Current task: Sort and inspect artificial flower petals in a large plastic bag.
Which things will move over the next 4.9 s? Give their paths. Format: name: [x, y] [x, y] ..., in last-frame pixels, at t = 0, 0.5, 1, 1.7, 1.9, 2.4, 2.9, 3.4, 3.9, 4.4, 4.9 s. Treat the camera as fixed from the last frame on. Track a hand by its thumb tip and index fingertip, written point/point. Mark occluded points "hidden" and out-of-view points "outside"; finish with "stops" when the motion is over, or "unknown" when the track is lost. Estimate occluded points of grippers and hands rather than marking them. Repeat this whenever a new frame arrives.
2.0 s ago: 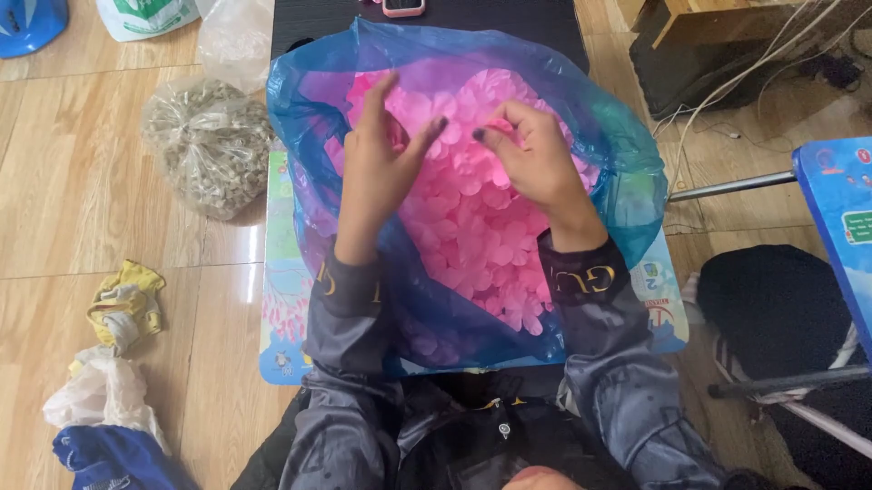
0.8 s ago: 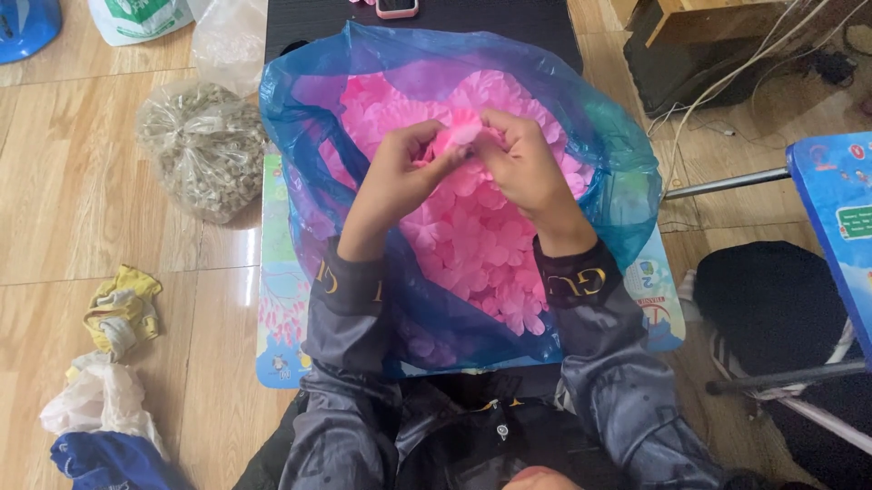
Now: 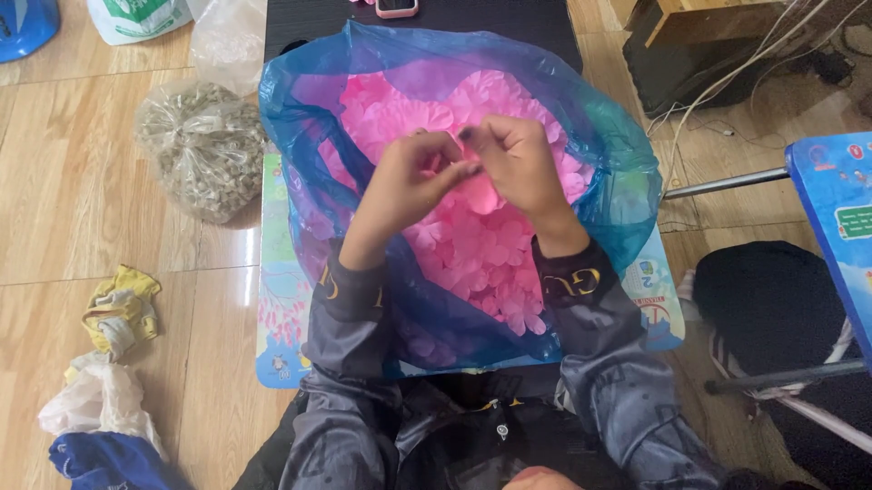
stack of pink fabric petals: [471, 174] [458, 157] [470, 157] [475, 160] [474, 152] [468, 151] [454, 149] [460, 141] [470, 144] [461, 130] [479, 142]
left hand: [481, 175]/[462, 175] [441, 125]/[429, 148] [470, 145]/[461, 138] [402, 106]/[404, 129] [432, 117]/[405, 83] [466, 166]/[462, 161] [440, 122]/[431, 140] [477, 164]/[455, 149] [404, 116]/[405, 120] [462, 137]/[440, 114] [417, 128]/[397, 147]
right hand: [464, 126]/[476, 159] [462, 126]/[477, 161] [464, 122]/[473, 147] [467, 126]/[481, 150] [475, 121]/[498, 145] [467, 119]/[474, 142] [463, 125]/[480, 157] [455, 130]/[462, 140] [471, 130]/[475, 130] [470, 121]/[474, 141] [480, 114]/[495, 138]

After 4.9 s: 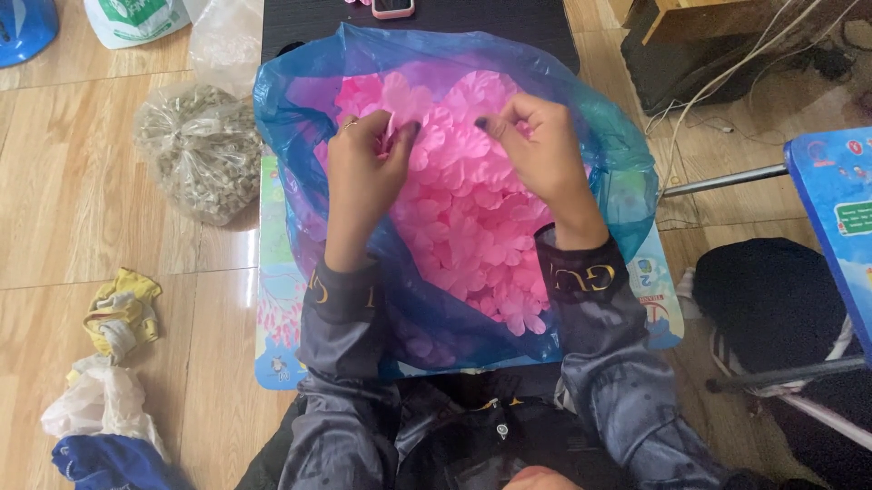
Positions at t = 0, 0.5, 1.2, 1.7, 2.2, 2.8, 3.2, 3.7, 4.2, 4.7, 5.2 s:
stack of pink fabric petals: [477, 143] [468, 152] [458, 133] [517, 101] hidden hidden hidden hidden hidden hidden hidden
bunch of deep pink fabric petals: hidden hidden hidden hidden [377, 144] [394, 141] [418, 144] [437, 131] [467, 175] [486, 116] [441, 149]
left hand: [415, 129]/[395, 149] [489, 180]/[464, 167] [437, 137]/[433, 166] [357, 111]/[356, 117] [412, 135]/[409, 117] [420, 149]/[433, 109] [432, 142]/[428, 91] [450, 133]/[446, 86] [465, 210]/[452, 85] [482, 158]/[467, 147] [423, 113]/[429, 112]
right hand: [478, 115]/[493, 139] [451, 120]/[468, 132] [464, 120]/[466, 152] [526, 97]/[534, 112] [507, 133]/[499, 128] [544, 92]/[544, 104] [478, 150]/[480, 126] [445, 149]/[462, 107] [473, 128]/[483, 144] [472, 126]/[488, 117] [473, 121]/[470, 126]

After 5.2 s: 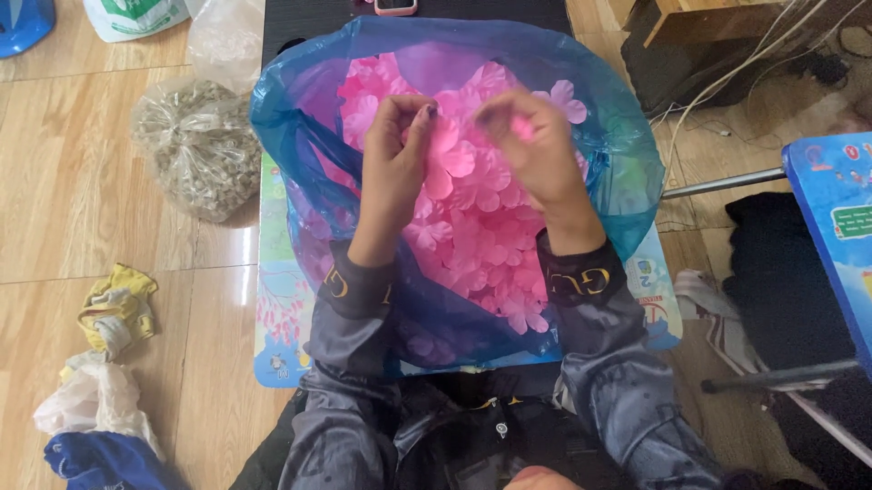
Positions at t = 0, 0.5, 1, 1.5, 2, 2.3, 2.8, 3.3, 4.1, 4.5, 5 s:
bunch of deep pink fabric petals: [444, 147] [450, 115] [446, 136] [444, 137] [435, 120] [442, 135] [406, 120] [385, 115] [418, 132] [437, 139] [448, 145]
left hand: [426, 110]/[432, 110] [443, 127]/[441, 128] [458, 138]/[428, 143] [454, 129]/[443, 140] [436, 125]/[433, 144] [466, 135]/[442, 155] [420, 109]/[415, 104] [411, 114]/[390, 97] [433, 130]/[445, 114] [472, 145]/[459, 136] [465, 138]/[442, 150]
right hand: [478, 119]/[474, 124] [451, 135]/[471, 126] [477, 117]/[474, 130] [441, 158]/[472, 153] [491, 119]/[518, 130] [466, 146]/[471, 139] [499, 107]/[504, 123] [498, 119]/[527, 115] [515, 101]/[508, 114] [471, 123]/[466, 135] [437, 159]/[458, 147]

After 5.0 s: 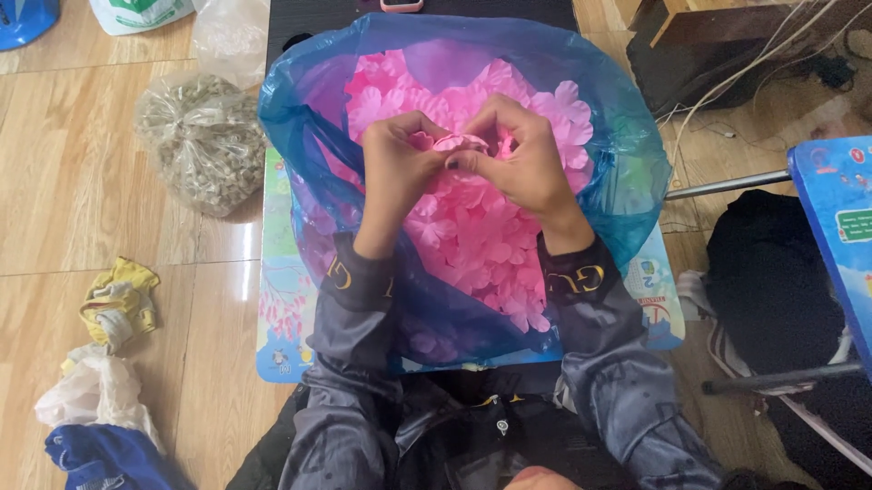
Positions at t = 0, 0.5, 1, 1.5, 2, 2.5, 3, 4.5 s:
bunch of deep pink fabric petals: [454, 143] [439, 145] [448, 133] [457, 113] [405, 111] [432, 141] [437, 133] [430, 132]
left hand: [471, 137]/[448, 148] [455, 145]/[458, 106] [465, 126]/[451, 107] [451, 117]/[448, 137] [410, 112]/[410, 98] [463, 125]/[424, 146] [458, 130]/[427, 141] [441, 114]/[405, 145]
right hand: [443, 158]/[464, 145] [501, 108]/[522, 91] [446, 142]/[462, 142] [486, 109]/[480, 115] [532, 86]/[532, 110] [484, 117]/[483, 116] [448, 152]/[462, 146] [487, 124]/[498, 114]

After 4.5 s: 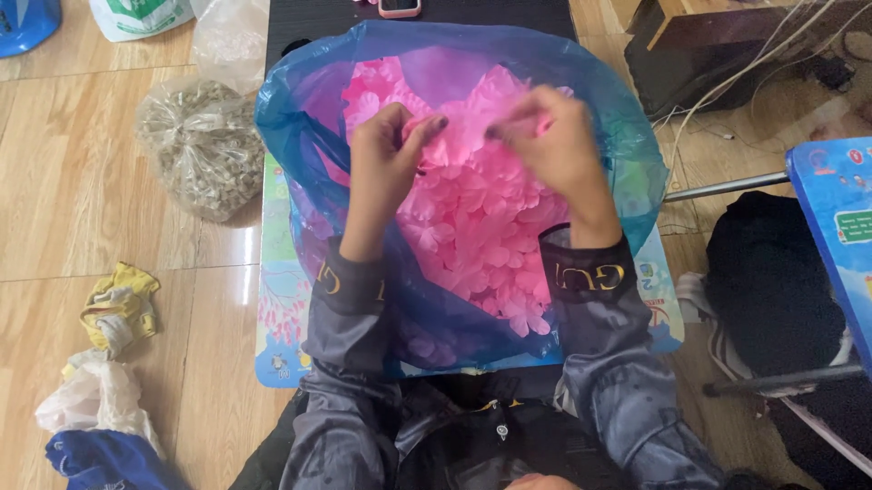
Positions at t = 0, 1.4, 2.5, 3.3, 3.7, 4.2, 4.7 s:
bunch of deep pink fabric petals: [429, 136] [471, 136] [396, 110] [472, 152] [546, 113] [492, 127] [456, 139]
left hand: [440, 118]/[404, 149] [463, 134]/[464, 123] [399, 102]/[399, 125] [479, 143]/[473, 156] [367, 145]/[394, 110] [494, 164]/[486, 114] [449, 114]/[444, 147]
right hand: [485, 127]/[496, 118] [449, 149]/[468, 145] [495, 127]/[523, 158] [455, 169]/[507, 180] [517, 107]/[559, 129] [483, 118]/[485, 84] [458, 134]/[461, 154]

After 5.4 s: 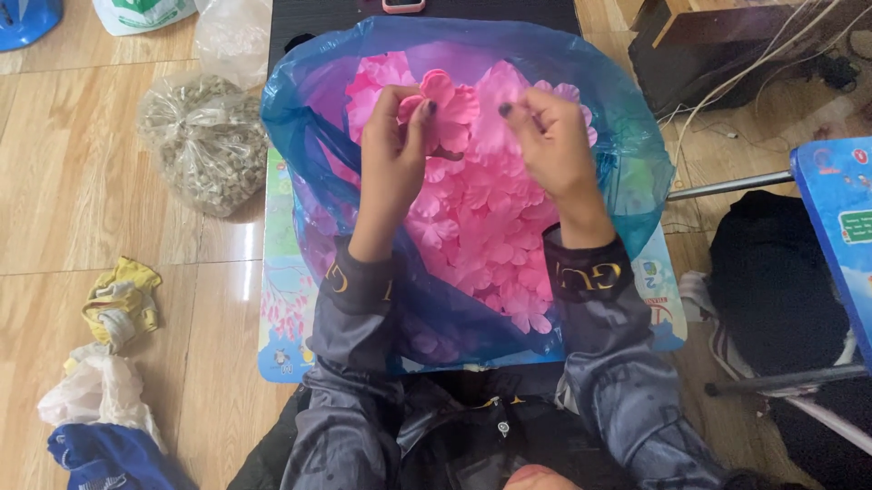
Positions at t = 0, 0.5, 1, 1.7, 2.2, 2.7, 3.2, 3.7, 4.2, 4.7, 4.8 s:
bunch of deep pink fabric petals: [441, 112] [452, 121] [466, 119] [471, 117] [467, 113] [472, 113] [512, 115] [522, 117] [500, 141] [488, 138] [494, 145]
left hand: [425, 103]/[429, 107] [453, 104]/[432, 134] [476, 125]/[472, 101] [459, 108]/[459, 148] [454, 126]/[451, 96] [467, 134]/[447, 131] [434, 109]/[397, 132] [443, 120]/[411, 147] [500, 174]/[497, 143] [472, 138]/[476, 134] [490, 165]/[487, 144]
right hand: [501, 106]/[520, 140] [471, 131]/[485, 142] [474, 123]/[467, 103] [478, 114]/[479, 147] [478, 113]/[482, 123] [501, 105]/[501, 112] [496, 116]/[498, 85] [505, 106]/[507, 117] [514, 144]/[474, 102] [487, 134]/[477, 100] [496, 127]/[486, 102]

